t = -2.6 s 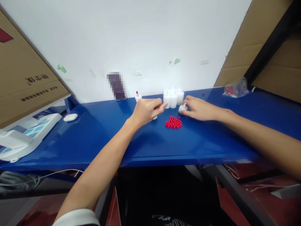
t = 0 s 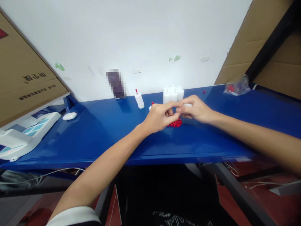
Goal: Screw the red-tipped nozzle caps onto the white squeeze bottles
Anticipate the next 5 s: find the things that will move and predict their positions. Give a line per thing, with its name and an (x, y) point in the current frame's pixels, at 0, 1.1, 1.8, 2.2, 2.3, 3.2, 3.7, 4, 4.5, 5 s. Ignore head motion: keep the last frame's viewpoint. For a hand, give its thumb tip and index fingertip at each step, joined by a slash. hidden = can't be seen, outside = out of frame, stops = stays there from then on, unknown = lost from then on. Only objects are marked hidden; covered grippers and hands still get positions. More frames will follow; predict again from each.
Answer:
white nozzle cap with red tip: (187, 105) (181, 109) (175, 105) (152, 95) (153, 98) (179, 103) (180, 108) (180, 107) (178, 109) (177, 107)
left hand: (180, 113)/(182, 110) (177, 103)/(173, 104) (172, 99)/(169, 102) (152, 88)/(151, 91) (152, 92)/(152, 94) (172, 104)/(173, 104) (176, 108)/(174, 107) (176, 109)/(175, 108) (174, 109)/(173, 108) (171, 107)/(172, 107)
right hand: (173, 111)/(181, 117) (175, 99)/(174, 112) (176, 96)/(171, 103) (178, 96)/(177, 103) (180, 96)/(178, 104) (174, 110)/(178, 106) (176, 109)/(177, 105) (179, 108)/(180, 104) (177, 110)/(178, 107) (174, 107)/(176, 104)

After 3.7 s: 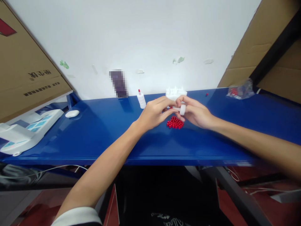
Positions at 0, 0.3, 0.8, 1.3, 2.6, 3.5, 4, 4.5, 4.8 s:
white nozzle cap with red tip: (182, 110) (182, 108) (181, 110) (179, 108) (155, 96) (152, 101) (151, 96) (154, 94) (156, 100)
left hand: (178, 110)/(176, 108) (178, 110)/(178, 109) (176, 110)/(175, 109) (173, 108)/(174, 108) (154, 90)/(147, 101) (159, 96)/(152, 100) (156, 94)/(155, 93) (157, 95)/(155, 87) (160, 100)/(160, 95)
right hand: (178, 110)/(180, 107) (181, 110)/(182, 106) (179, 111)/(180, 109) (177, 109)/(179, 106) (185, 100)/(185, 98) (181, 104)/(177, 93) (180, 105)/(177, 96) stops

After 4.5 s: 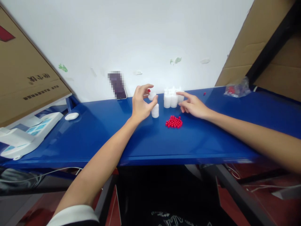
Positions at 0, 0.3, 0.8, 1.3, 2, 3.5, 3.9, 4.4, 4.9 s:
white squeeze bottle: (155, 111) (155, 111) (156, 112) (156, 111) (150, 108) (147, 102) stops
white nozzle cap with red tip: (152, 95) (155, 101) (155, 100) (154, 101) (149, 99) (146, 94) stops
white squeeze bottle: (174, 101) (174, 101) (174, 101) (174, 101) (174, 101) (179, 105) (179, 105) (181, 103) (181, 104)
left hand: (155, 96)/(153, 88) (158, 100)/(158, 95) (160, 101)/(158, 96) (160, 103)/(159, 97) (153, 106)/(152, 99) (165, 105)/(158, 110) (166, 110)/(157, 112) (187, 113)/(177, 115) (181, 114)/(175, 115)
right hand: (178, 105)/(174, 95) (178, 105)/(174, 96) (178, 104)/(174, 96) (178, 105)/(174, 96) (178, 105)/(174, 96) (181, 98)/(180, 98) (179, 99)/(179, 101) (180, 100)/(180, 98) (179, 100)/(179, 98)

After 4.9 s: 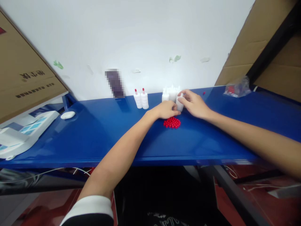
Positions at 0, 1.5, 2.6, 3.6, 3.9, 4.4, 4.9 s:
left hand: (180, 114)/(173, 115) (176, 116)/(174, 117) (167, 108)/(167, 111) (167, 121)/(168, 117) (166, 120)/(167, 117) (164, 118)/(167, 114) (160, 109)/(151, 114)

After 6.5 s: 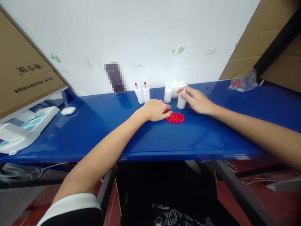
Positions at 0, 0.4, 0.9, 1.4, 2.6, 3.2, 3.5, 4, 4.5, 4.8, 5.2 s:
white squeeze bottle: (182, 100) (182, 101) (181, 101) (181, 101) (182, 100) (181, 105) (185, 108) (190, 104) (188, 106) (187, 103) (186, 104)
white nozzle cap with red tip: (184, 92) (184, 91) (184, 92) (184, 92) (176, 100) (176, 105) (181, 108) (182, 104) (183, 101) (172, 98) (175, 101)
left hand: (172, 113)/(165, 114) (171, 113)/(164, 115) (170, 113)/(164, 115) (171, 112)/(164, 115) (171, 97)/(161, 107) (173, 106)/(164, 113) (177, 113)/(169, 115) (182, 115)/(173, 117) (185, 119)/(177, 118) (171, 104)/(167, 107) (162, 103)/(155, 110)
right hand: (180, 94)/(177, 95) (180, 94)/(176, 95) (180, 94)/(177, 95) (179, 94)/(176, 95) (175, 103)/(175, 102) (174, 110)/(172, 107) (173, 112)/(179, 113) (182, 95)/(190, 108) (184, 93)/(184, 110) (181, 93)/(183, 107) (179, 96)/(181, 105)

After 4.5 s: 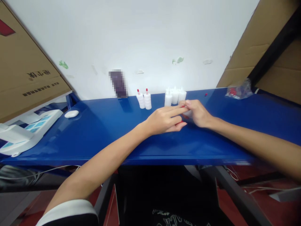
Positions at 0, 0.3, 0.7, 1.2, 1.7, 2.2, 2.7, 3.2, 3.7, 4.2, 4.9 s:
white squeeze bottle: (188, 112) (186, 109) (186, 109) (185, 112) (183, 115) (175, 101) (168, 101) (168, 103) (172, 109) (171, 108) hidden
white nozzle cap with red tip: (182, 107) (173, 104) (176, 107) (179, 111) (175, 102) (171, 93) (156, 113) (158, 114) hidden hidden hidden
left hand: (185, 124)/(177, 123) (171, 109)/(167, 113) (163, 108)/(156, 114) (178, 115)/(168, 118) (182, 121)/(170, 120) (174, 110)/(168, 113) (150, 93)/(153, 97) (160, 109)/(157, 113) (160, 108)/(157, 111) (167, 107)/(162, 110) (169, 110)/(164, 109)
right hand: (183, 100)/(184, 115) (181, 99)/(182, 112) (179, 103)/(181, 110) (177, 115)/(179, 115) (176, 118)/(177, 114) (167, 86)/(167, 90) (161, 90)/(155, 94) (166, 97)/(165, 103) (164, 99)/(166, 107) (164, 105)/(164, 104) (165, 110)/(156, 104)

